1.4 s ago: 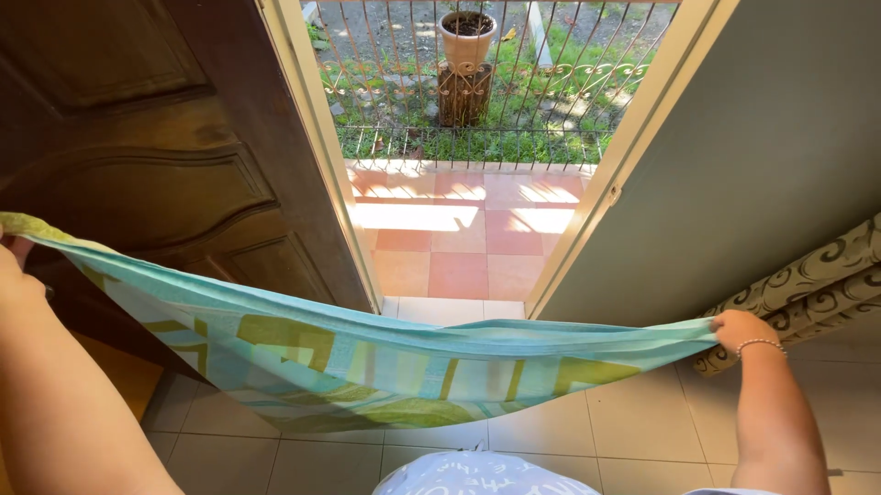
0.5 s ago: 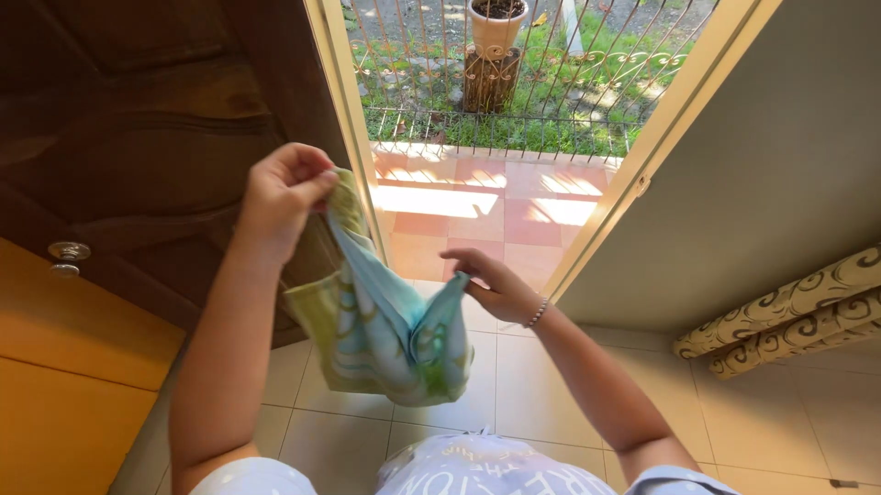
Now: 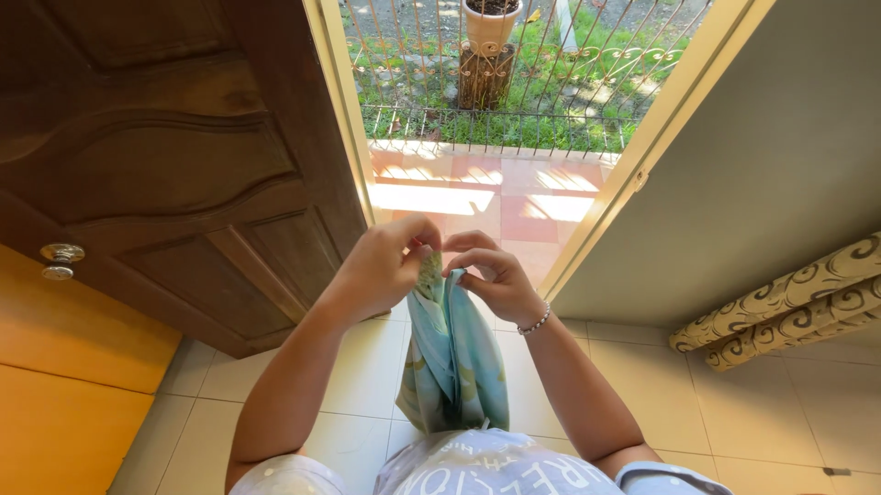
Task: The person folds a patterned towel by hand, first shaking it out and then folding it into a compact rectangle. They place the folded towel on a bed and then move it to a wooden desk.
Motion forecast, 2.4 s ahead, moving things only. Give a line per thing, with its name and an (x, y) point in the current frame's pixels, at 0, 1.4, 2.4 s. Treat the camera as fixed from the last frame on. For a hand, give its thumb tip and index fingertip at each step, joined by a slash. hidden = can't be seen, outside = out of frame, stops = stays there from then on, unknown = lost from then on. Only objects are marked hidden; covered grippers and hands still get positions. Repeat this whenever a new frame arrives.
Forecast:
blue and green patterned towel: (452, 351) (438, 308) (451, 342)
left hand: (424, 248)/(432, 247) (419, 195)/(412, 195) (402, 232)/(391, 236)
right hand: (455, 285)/(449, 277) (460, 255)/(455, 242) (474, 289)/(476, 282)

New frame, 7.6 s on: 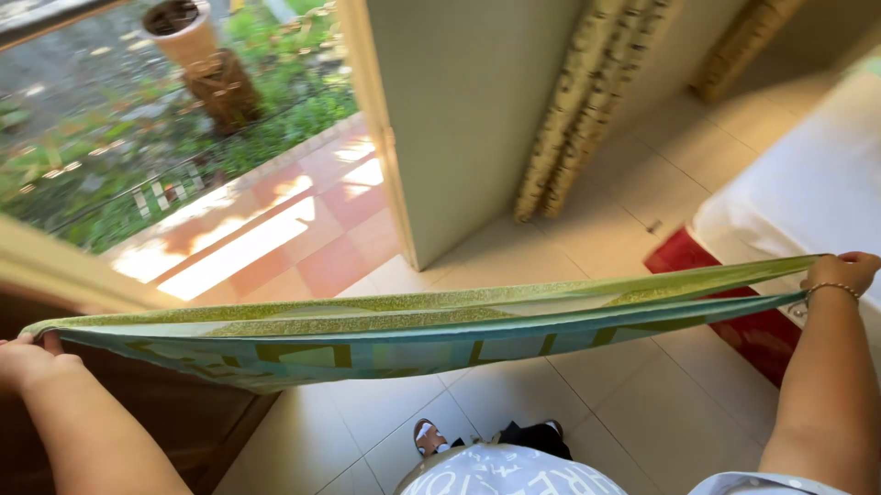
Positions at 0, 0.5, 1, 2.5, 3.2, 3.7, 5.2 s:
blue and green patterned towel: (427, 341) (523, 327) (566, 327) outside outside outside outside
right hand: (828, 264)/(846, 256) outside outside outside outside outside outside

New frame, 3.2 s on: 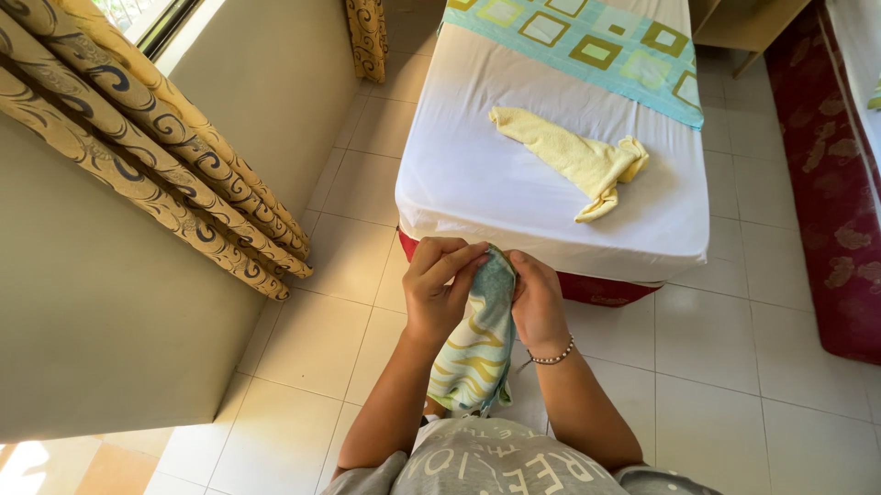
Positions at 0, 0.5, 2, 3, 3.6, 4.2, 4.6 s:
blue and green patterned towel: (475, 341) (474, 334) (469, 337) (456, 346) (441, 369) (374, 414) (268, 464)
left hand: (480, 258)/(479, 243) (480, 253)/(479, 241) (477, 243)/(475, 232) (446, 246)/(448, 238) (402, 282)/(402, 274) (259, 364)/(255, 357) outside/(42, 491)
right hand: (511, 260)/(492, 260) (505, 257)/(493, 255) (503, 254)/(488, 243) (465, 255)/(472, 242) (417, 292)/(418, 274) (303, 360)/(299, 344) (240, 431)/(248, 413)

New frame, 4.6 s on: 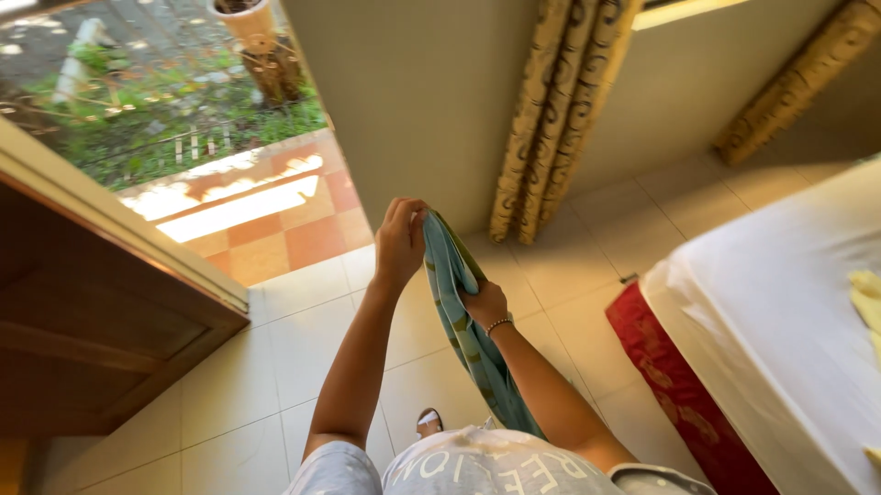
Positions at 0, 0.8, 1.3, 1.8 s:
blue and green patterned towel: (468, 323) (358, 262) (273, 252) (225, 275)
left hand: (419, 208)/(422, 205) (224, 210)/(221, 199) outside outside
right hand: (455, 287)/(463, 283) (389, 257)/(396, 240) (393, 236)/(419, 205) (441, 167)/(437, 165)

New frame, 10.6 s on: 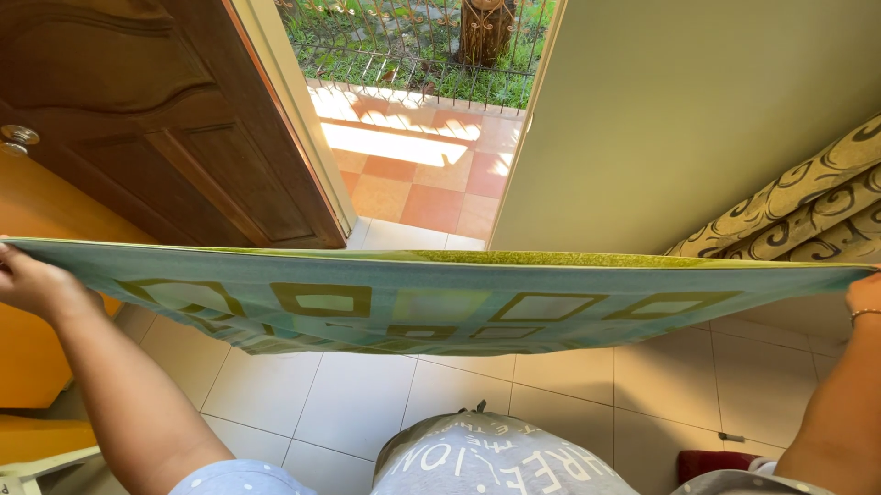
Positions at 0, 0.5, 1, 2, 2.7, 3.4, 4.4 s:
blue and green patterned towel: (420, 302) (386, 306) (401, 314) (359, 283) (462, 314) (583, 314) (562, 280)
left hand: outside/(14, 241) outside/(3, 166) unknown

